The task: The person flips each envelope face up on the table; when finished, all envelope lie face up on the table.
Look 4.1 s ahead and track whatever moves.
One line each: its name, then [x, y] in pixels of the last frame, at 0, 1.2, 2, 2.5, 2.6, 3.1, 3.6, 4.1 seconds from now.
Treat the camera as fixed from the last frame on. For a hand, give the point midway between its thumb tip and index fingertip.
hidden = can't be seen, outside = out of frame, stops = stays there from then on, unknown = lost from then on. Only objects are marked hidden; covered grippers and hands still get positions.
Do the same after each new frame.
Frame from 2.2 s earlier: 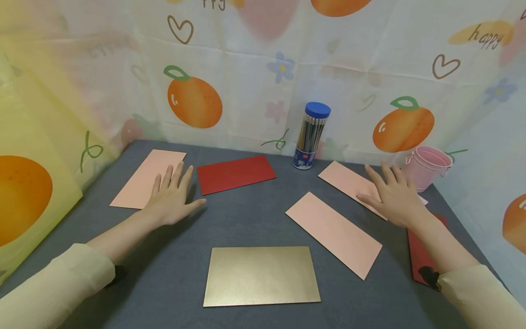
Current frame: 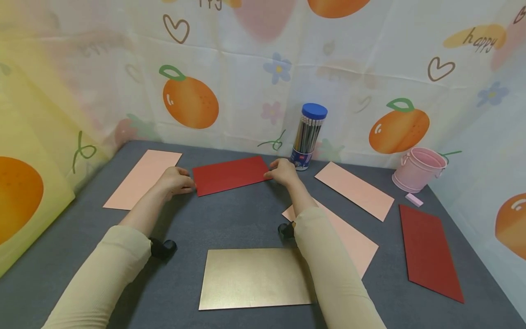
red envelope: [232, 175] [233, 175] [234, 164] [237, 161] [237, 160] [238, 160] [238, 165] [237, 165]
left hand: [188, 178] [194, 178] [194, 171] [196, 168] [196, 167] [196, 164] stops
right hand: [262, 170] [264, 174] [268, 166] [270, 164] stops

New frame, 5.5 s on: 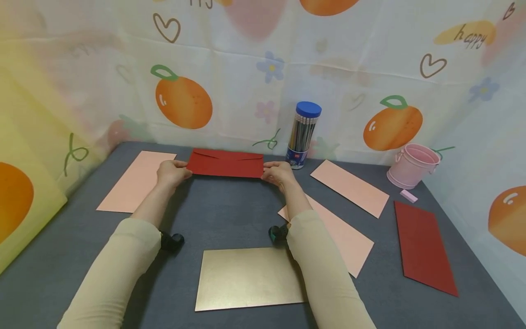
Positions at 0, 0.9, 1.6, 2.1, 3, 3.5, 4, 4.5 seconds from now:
left hand: [186, 168] [189, 167] [190, 167] [190, 167] [162, 157] [123, 169] [115, 175] [119, 183]
right hand: [258, 171] [257, 174] [257, 175] [258, 174] [231, 165] [186, 182] [152, 198] [148, 200]

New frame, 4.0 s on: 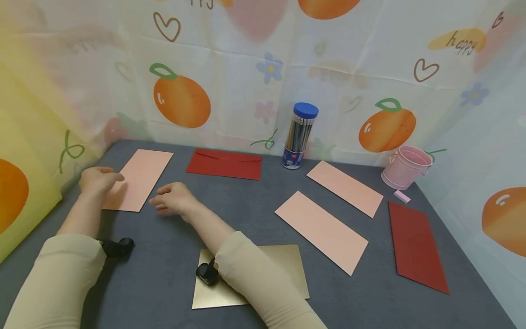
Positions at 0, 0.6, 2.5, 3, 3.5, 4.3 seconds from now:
pink envelope: [136, 180] [137, 181] [177, 126] [195, 116] [218, 139] [229, 154]
left hand: [112, 173] [115, 181] [143, 156] [161, 148] [172, 148] [179, 159]
right hand: [149, 196] [145, 198] [179, 164] [200, 155] [249, 132] [264, 149]

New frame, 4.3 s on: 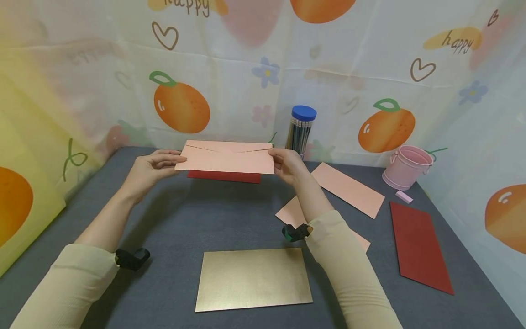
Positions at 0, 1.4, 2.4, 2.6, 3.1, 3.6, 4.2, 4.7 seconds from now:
pink envelope: [226, 157] [222, 190] [220, 198] [219, 199] [220, 200] [221, 200] [220, 194] [220, 194]
left hand: [180, 164] [181, 182] [181, 190] [180, 191] [180, 191] [181, 191] [204, 185] [232, 214]
right hand: [263, 152] [253, 180] [253, 190] [253, 190] [252, 188] [253, 185] [259, 179] [266, 200]

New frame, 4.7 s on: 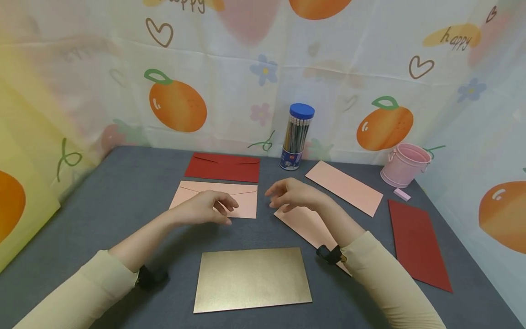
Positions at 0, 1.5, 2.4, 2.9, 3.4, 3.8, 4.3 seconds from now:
gold envelope: [252, 279] [252, 279] [253, 277] [254, 246] [267, 218] [264, 200] [261, 189]
left hand: [230, 214] [225, 261] [224, 260] [225, 226] [222, 206] [217, 195] [212, 187]
right hand: [264, 199] [283, 254] [285, 253] [290, 230] [301, 208] [303, 199] [304, 195]

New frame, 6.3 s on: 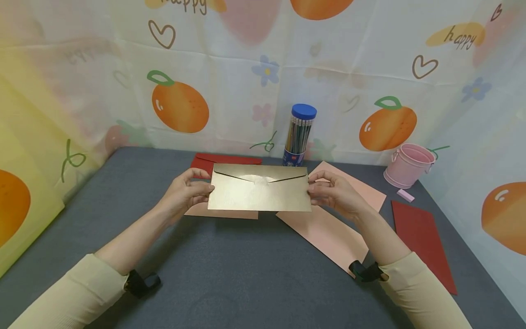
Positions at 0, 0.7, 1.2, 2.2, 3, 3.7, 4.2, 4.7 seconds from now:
gold envelope: [260, 187] [253, 196] [235, 205] [211, 232] [206, 244] stops
left hand: [208, 181] [205, 182] [192, 183] [170, 212] [166, 222] [167, 222] [166, 221] [173, 208]
right hand: [304, 186] [293, 187] [275, 195] [250, 213] [248, 227] [248, 228] [248, 228] [253, 219]

